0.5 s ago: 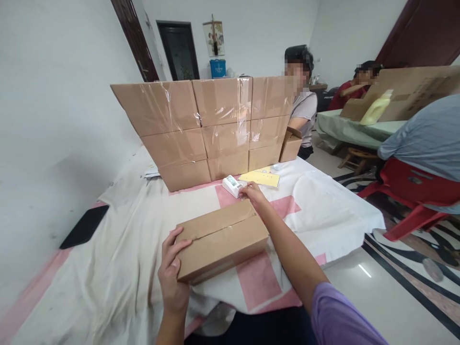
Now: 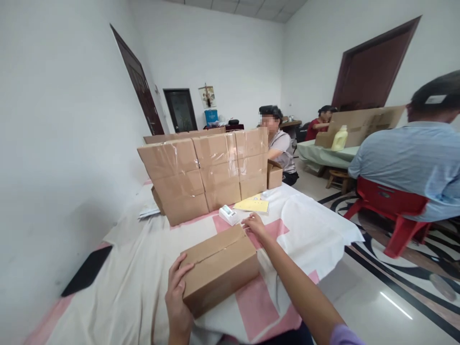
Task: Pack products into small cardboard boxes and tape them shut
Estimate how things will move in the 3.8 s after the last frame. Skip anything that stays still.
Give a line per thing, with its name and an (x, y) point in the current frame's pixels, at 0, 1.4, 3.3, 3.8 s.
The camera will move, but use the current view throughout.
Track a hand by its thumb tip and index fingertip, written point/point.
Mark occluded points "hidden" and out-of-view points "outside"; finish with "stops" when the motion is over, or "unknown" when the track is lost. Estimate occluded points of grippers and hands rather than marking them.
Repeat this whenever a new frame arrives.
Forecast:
small brown cardboard box: (219, 267) (224, 276) stops
strip of clear tape: hidden (217, 340) (234, 234) (235, 238)
left hand: (183, 279)/(193, 268) (213, 343)/(216, 344) (236, 235)/(231, 226) (233, 235)/(235, 226)

